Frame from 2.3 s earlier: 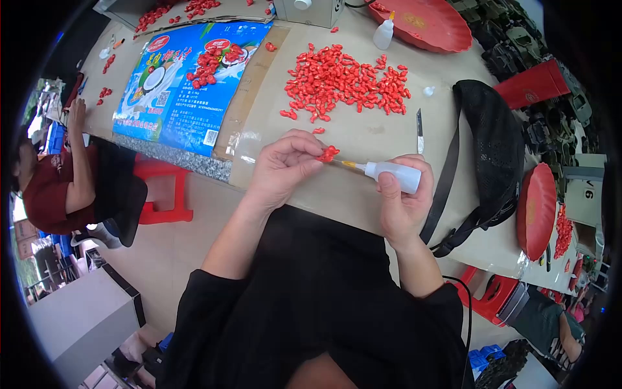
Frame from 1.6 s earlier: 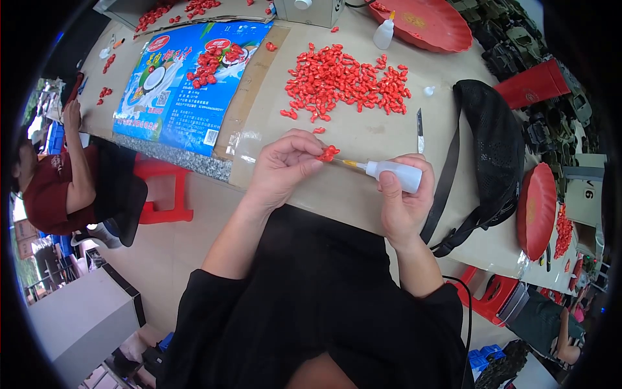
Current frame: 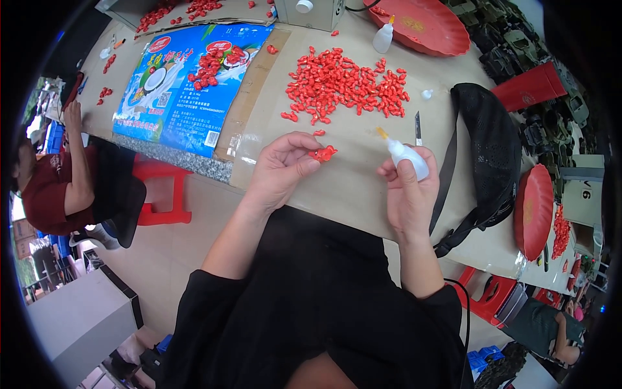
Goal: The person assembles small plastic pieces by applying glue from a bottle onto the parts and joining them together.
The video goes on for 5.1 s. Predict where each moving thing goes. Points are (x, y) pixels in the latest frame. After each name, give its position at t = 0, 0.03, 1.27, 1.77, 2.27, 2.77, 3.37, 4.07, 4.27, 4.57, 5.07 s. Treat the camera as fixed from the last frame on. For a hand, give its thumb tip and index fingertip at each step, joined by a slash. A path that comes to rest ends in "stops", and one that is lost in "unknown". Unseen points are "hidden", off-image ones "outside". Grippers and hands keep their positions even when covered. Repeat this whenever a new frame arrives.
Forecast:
white glue bottle with yellow nozzle: (407, 159) (409, 157) (344, 120) (400, 141) (383, 141) (391, 159) (386, 162) (384, 171) (382, 173) (380, 175) (379, 178)
red plastic figurine assembly: (324, 154) (323, 154) (294, 149) (295, 151) (313, 151) (331, 152) (336, 155) (334, 160) (333, 161) stops
small red plastic piece: (319, 133) (319, 133) (319, 133) (319, 133) (352, 142) (355, 150) (350, 149) (337, 159) stops
left hand: (318, 167)/(318, 150) (317, 167)/(317, 148) (285, 158)/(291, 142) (283, 158)/(291, 143) unknown
right hand: (398, 164)/(408, 150) (403, 161)/(411, 147) (336, 129)/(343, 128) (376, 149)/(380, 147) (365, 148)/(376, 144) (370, 156)/(374, 151) (369, 149)/(364, 146) (354, 166)/(354, 163) (353, 167)/(353, 164) (352, 169)/(352, 166) (351, 172)/(352, 168)

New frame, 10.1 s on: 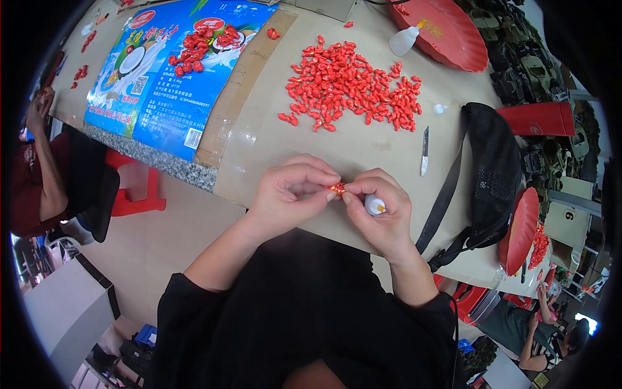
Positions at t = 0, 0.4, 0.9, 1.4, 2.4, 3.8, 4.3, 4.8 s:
white glue bottle with yellow nozzle: (374, 204) (374, 203) (377, 195) (383, 192) (381, 192) (379, 193) (376, 186) (375, 187)
red plastic figurine assembly: hidden (336, 187) (336, 183) (340, 179) (336, 181) (336, 174) (331, 170) (332, 170)
small red plastic piece: (342, 190) (342, 188) (343, 185) (351, 186) (344, 186) (346, 175) stops
right hand: (349, 198)/(352, 190) (349, 198)/(352, 190) (352, 189)/(352, 184) (359, 182)/(352, 178) (352, 189)/(347, 182) (350, 187)/(354, 179) (347, 182)/(350, 173) (350, 180)/(351, 173)

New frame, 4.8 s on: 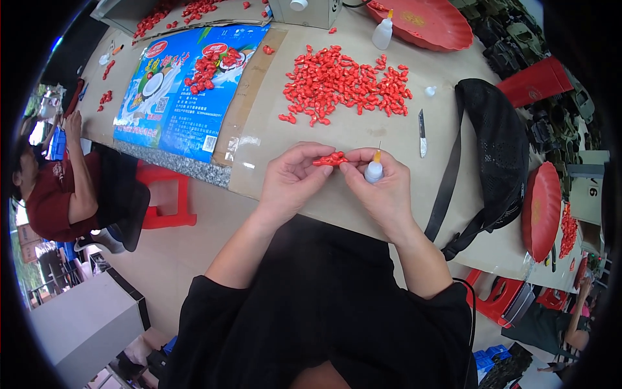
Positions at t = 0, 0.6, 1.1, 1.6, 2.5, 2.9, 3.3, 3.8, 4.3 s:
white glue bottle with yellow nozzle: (373, 171) (382, 165) (381, 166) (380, 164) (393, 153) (390, 155) (415, 155) (410, 155) (404, 165)
red plastic figurine assembly: (329, 159) (335, 160) (335, 160) (337, 161) (322, 144) (321, 144) (329, 145) (332, 163) (329, 167)
small red plastic piece: (340, 159) (344, 157) (343, 157) (344, 158) (355, 160) stops
left hand: (329, 170)/(332, 148) (334, 171)/(339, 151) (333, 170)/(337, 153) (331, 169)/(338, 154) (310, 152)/(321, 138) (307, 148)/(320, 137) (317, 148)/(332, 137) (320, 153)/(336, 154) (319, 154)/(337, 157)
right hand: (347, 167)/(348, 161) (354, 162)/(353, 159) (353, 163)/(352, 159) (355, 161)/(354, 163) (372, 155)/(381, 157) (391, 149)/(387, 131) (413, 160)/(413, 129) (420, 156)/(414, 139) (409, 167)/(409, 149)

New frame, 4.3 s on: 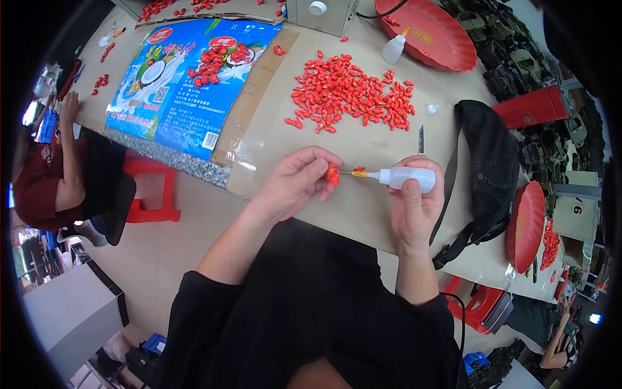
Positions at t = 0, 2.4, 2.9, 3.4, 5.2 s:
right hand: (413, 182)/(411, 164) (401, 193)/(411, 174) (399, 193)/(409, 174) (396, 193)/(408, 177) (397, 187)/(405, 171)

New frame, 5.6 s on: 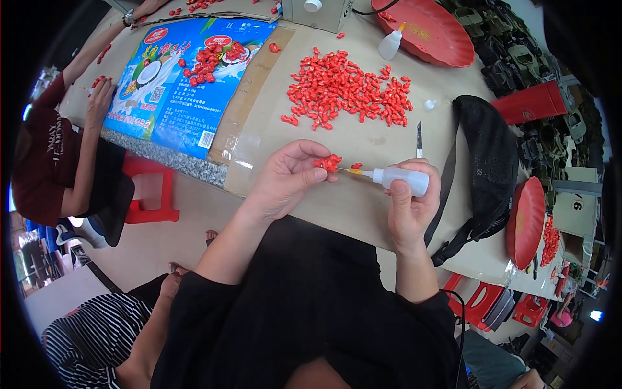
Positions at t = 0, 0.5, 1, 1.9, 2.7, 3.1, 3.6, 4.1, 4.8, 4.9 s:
white glue bottle with yellow nozzle: (401, 180) (402, 179) (415, 164) (381, 174) (389, 179) (387, 181) (388, 194) (384, 197) (380, 193) (379, 193)
red plastic figurine assembly: (328, 163) (332, 165) (325, 158) (322, 159) (331, 169) (333, 174) stops
small red plastic piece: (356, 165) (356, 165) (356, 165) (353, 166) (354, 168) (352, 172) (347, 180) stops
left hand: (324, 173)/(328, 154) (323, 172)/(331, 157) (310, 157)/(324, 149) (306, 150)/(324, 150) (318, 159)/(333, 159) (322, 165)/(335, 164) (325, 172)/(336, 167) (326, 173)/(336, 170) (328, 178)/(337, 172) (329, 178)/(336, 171)

